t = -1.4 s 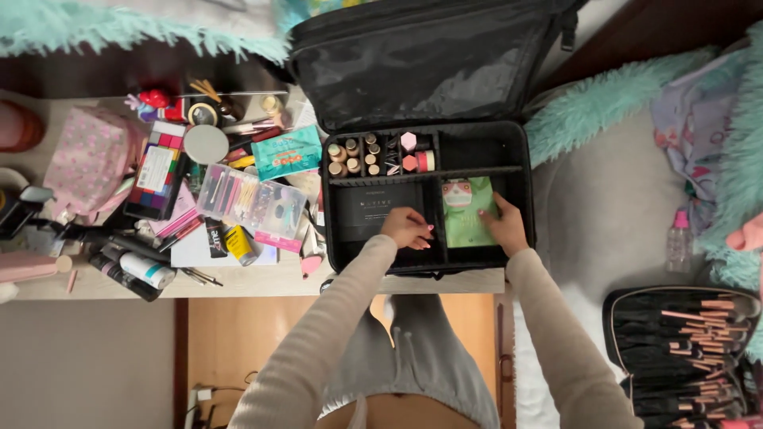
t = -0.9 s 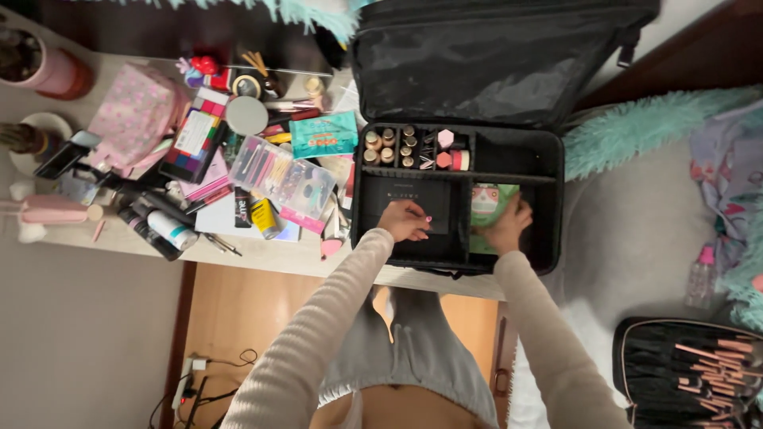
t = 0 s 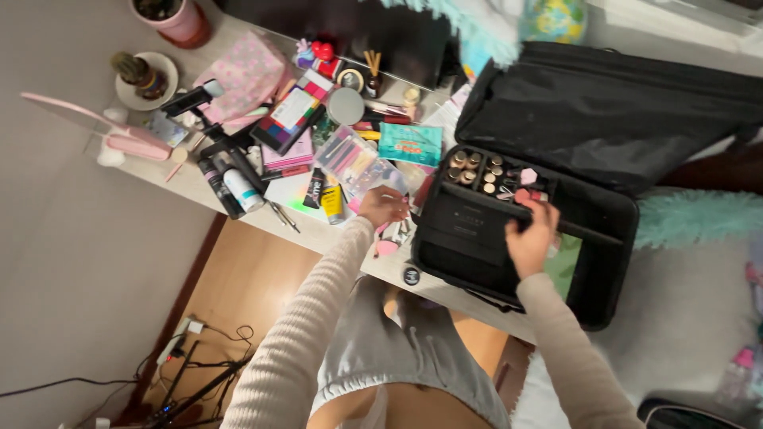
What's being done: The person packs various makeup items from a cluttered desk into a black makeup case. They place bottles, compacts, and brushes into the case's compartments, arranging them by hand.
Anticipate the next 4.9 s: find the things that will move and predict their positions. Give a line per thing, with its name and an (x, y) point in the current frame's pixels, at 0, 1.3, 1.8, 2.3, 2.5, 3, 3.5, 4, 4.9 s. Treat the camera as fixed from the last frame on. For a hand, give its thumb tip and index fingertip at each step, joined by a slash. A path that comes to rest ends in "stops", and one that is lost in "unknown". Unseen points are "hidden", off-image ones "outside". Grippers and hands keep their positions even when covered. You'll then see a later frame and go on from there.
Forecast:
clear plastic box of swabs: (361, 169) (357, 160) (364, 156) (475, 211) (486, 225) (484, 232) (479, 230) stops
left hand: (409, 204)/(402, 197) (317, 159)/(319, 144) (329, 154)/(319, 135) (438, 220)/(428, 172) (448, 233)/(440, 186) (441, 257)/(433, 198) (432, 241)/(443, 216) (440, 221)/(449, 213) (430, 250)/(453, 200)
right hand: (512, 223)/(523, 203) (367, 174)/(393, 174) (396, 171)/(410, 165) (512, 211)/(524, 211) (497, 239)/(536, 229) (484, 268)/(537, 226) (501, 262)/(510, 227) (501, 259)/(513, 222) (504, 265)/(518, 224)

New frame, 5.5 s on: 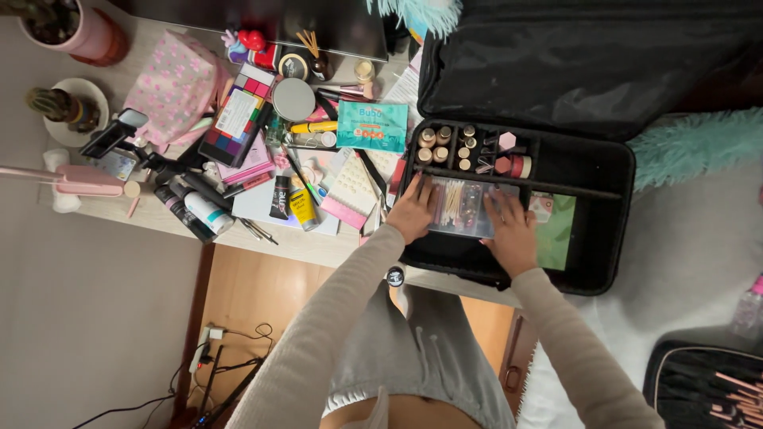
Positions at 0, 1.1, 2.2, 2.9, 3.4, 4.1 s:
black cosmetic tube: (280, 198) (280, 198) (279, 189) (282, 193) (298, 184) (276, 142)
yellow cosmetic tube: (303, 206) (303, 206) (303, 206) (299, 198) (311, 196) (418, 196)
left hand: (426, 231)/(437, 191) (416, 224)/(413, 199) (284, 207)/(282, 199) (285, 209)/(270, 196) (303, 198)/(287, 195) (260, 152)/(258, 148)
right hand: (485, 242)/(485, 196) (453, 221)/(455, 197) (375, 196)/(362, 176) (288, 216)/(311, 202) (304, 213)/(312, 185) (411, 192)/(419, 187)

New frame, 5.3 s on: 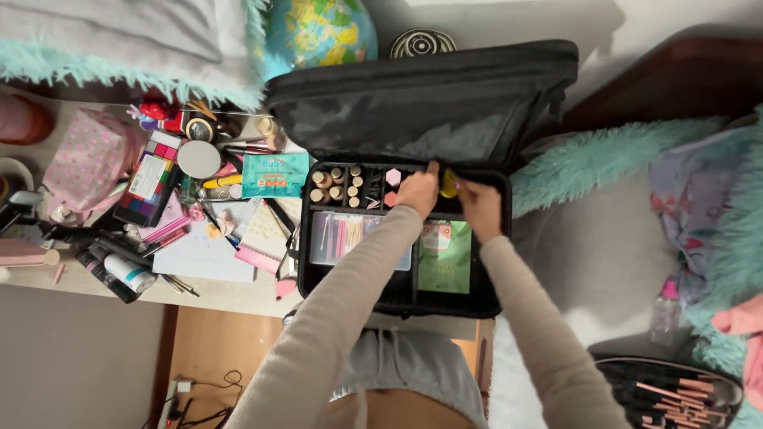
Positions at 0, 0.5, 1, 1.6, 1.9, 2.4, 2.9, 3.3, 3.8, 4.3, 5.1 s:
black cosmetic tube: (434, 175) (429, 180) (424, 191) hidden hidden hidden hidden hidden hidden hidden hidden
mauve lip gloss with black cap: hidden hidden hidden hidden hidden (224, 152) (137, 201) (140, 258) (143, 282) (104, 295) (92, 291)
red lip gloss with black cap: (166, 242) (166, 242) (166, 242) (166, 242) (166, 242) (166, 242) (166, 242) (166, 242) (166, 242) (167, 262) (155, 277)
left hand: (435, 184)/(434, 163) (432, 181)/(426, 169) (404, 187)/(400, 180) (296, 207)/(294, 203) (233, 226)/(233, 221) (214, 230)/(213, 226) (185, 211)/(180, 201) (199, 244)/(202, 257) (189, 276)/(186, 279) (140, 280)/(162, 294) (160, 282)/(156, 305)
right hand: (457, 185)/(454, 181) (438, 197)/(446, 178) (443, 201)/(463, 183) (313, 202)/(315, 192) (247, 207)/(242, 197) (257, 156)/(252, 145) (180, 208)/(183, 196) (161, 237)/(181, 228) (150, 263)/(183, 262) (171, 255)/(162, 253) (127, 264)/(157, 258)

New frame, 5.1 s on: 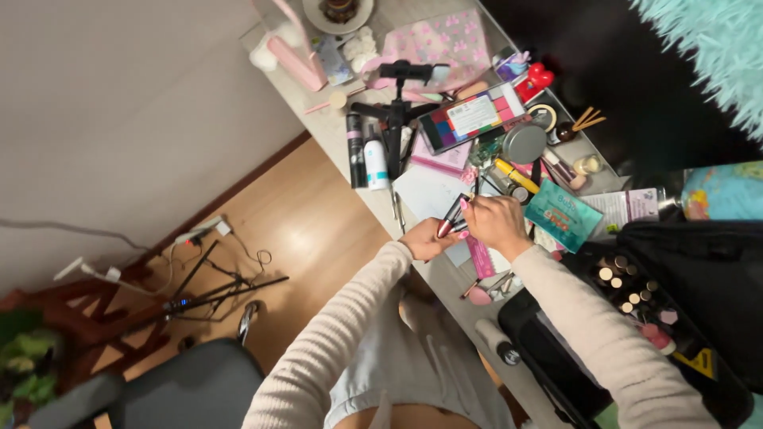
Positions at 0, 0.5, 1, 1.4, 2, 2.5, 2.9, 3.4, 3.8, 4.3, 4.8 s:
black spray bottle: (356, 150) (356, 150) (353, 148) (336, 137) (330, 77) (336, 87) (340, 95) stops
white bottle with teal label: (376, 161) (376, 161) (370, 154) (366, 156) (362, 125) (357, 122) stops
mauve lip gloss with black cap: (451, 216) (382, 218) (352, 184) (328, 168) (324, 82) (317, 79) (368, 149) (499, 225) (641, 354) (693, 394) (667, 386)
red lip gloss with black cap: (457, 225) (382, 226) (352, 189) (329, 176) (334, 93) (327, 88) (377, 157) (501, 236) (636, 358) (681, 396) (655, 388)
dark rose lip gloss with black cap: hidden hidden hidden hidden hidden hidden (391, 177) (527, 247) (653, 374) (694, 414) (663, 401)
left hand: (463, 237)/(441, 249) (397, 225)/(387, 234) (365, 188)/(354, 187) (338, 176)/(332, 171) (347, 97)/(322, 103) (337, 82)/(322, 90) (379, 154)/(380, 145) (509, 254)/(501, 256) (619, 390)/(616, 379) (683, 422)/(672, 401) (655, 408)/(647, 377)
right hand: (463, 203)/(477, 216) (418, 203)/(426, 214) (360, 167)/(378, 148) (355, 171)/(371, 150) (356, 141)/(371, 120) (364, 163)/(381, 147) (377, 179)/(380, 175) (526, 247)/(530, 233) (649, 367)/(652, 341) (723, 403)/(716, 397) (690, 397)/(685, 388)

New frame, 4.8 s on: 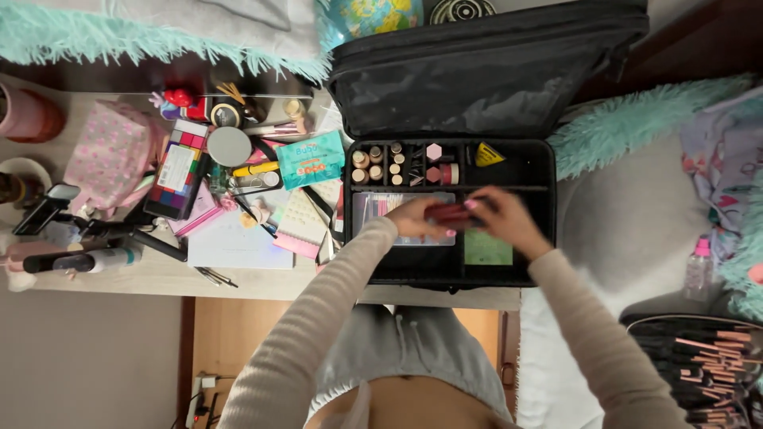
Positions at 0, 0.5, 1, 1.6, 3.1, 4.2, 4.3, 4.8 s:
mauve lip gloss with black cap: (454, 210) (498, 167) (486, 173) (487, 176) (486, 174) hidden hidden hidden
red lip gloss with black cap: (458, 216) (498, 173) (487, 179) (487, 181) (486, 178) hidden hidden hidden
dark rose lip gloss with black cap: (461, 223) (498, 180) (487, 185) (488, 187) (486, 182) hidden hidden hidden
left hand: (451, 237)/(449, 213) (450, 208)/(448, 184) (455, 198)/(448, 179) (453, 201)/(448, 182) (403, 218)/(397, 197) (253, 218)/(248, 209) (249, 221)/(244, 211) (250, 227)/(245, 219)
right hand: (469, 203)/(467, 198) (511, 161)/(518, 159) (492, 163)/(504, 161) (514, 173)/(513, 164) (516, 174)/(523, 176) (265, 192)/(255, 177) (261, 185)/(252, 170) (266, 177)/(251, 161)

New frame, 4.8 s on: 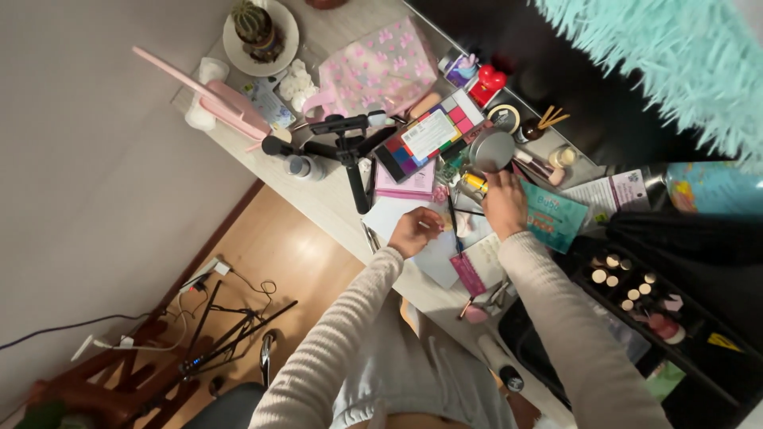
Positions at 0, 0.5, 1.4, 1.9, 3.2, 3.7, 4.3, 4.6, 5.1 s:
yellow mascara: (477, 182) (541, 232) (676, 376) (680, 345) (686, 348) stops
thin cream makeup pencil: hidden hidden hidden hidden hidden (516, 282) (508, 248) (509, 228) (486, 246)
left hand: (441, 230)/(440, 219) (523, 264)/(511, 228) (660, 380)/(647, 358) (634, 359)/(636, 348) (535, 286)/(537, 280) (439, 247)/(441, 240) (430, 231)/(431, 225) (469, 249)/(467, 233) (473, 230)/(458, 250)
right hand: (488, 198)/(489, 176) (529, 243)/(533, 225) (708, 373)/(687, 384) (708, 351)/(700, 353) (632, 325)/(650, 330) (526, 266)/(536, 262) (501, 254)/(511, 251) (508, 229)/(507, 223) (505, 247)/(513, 246)

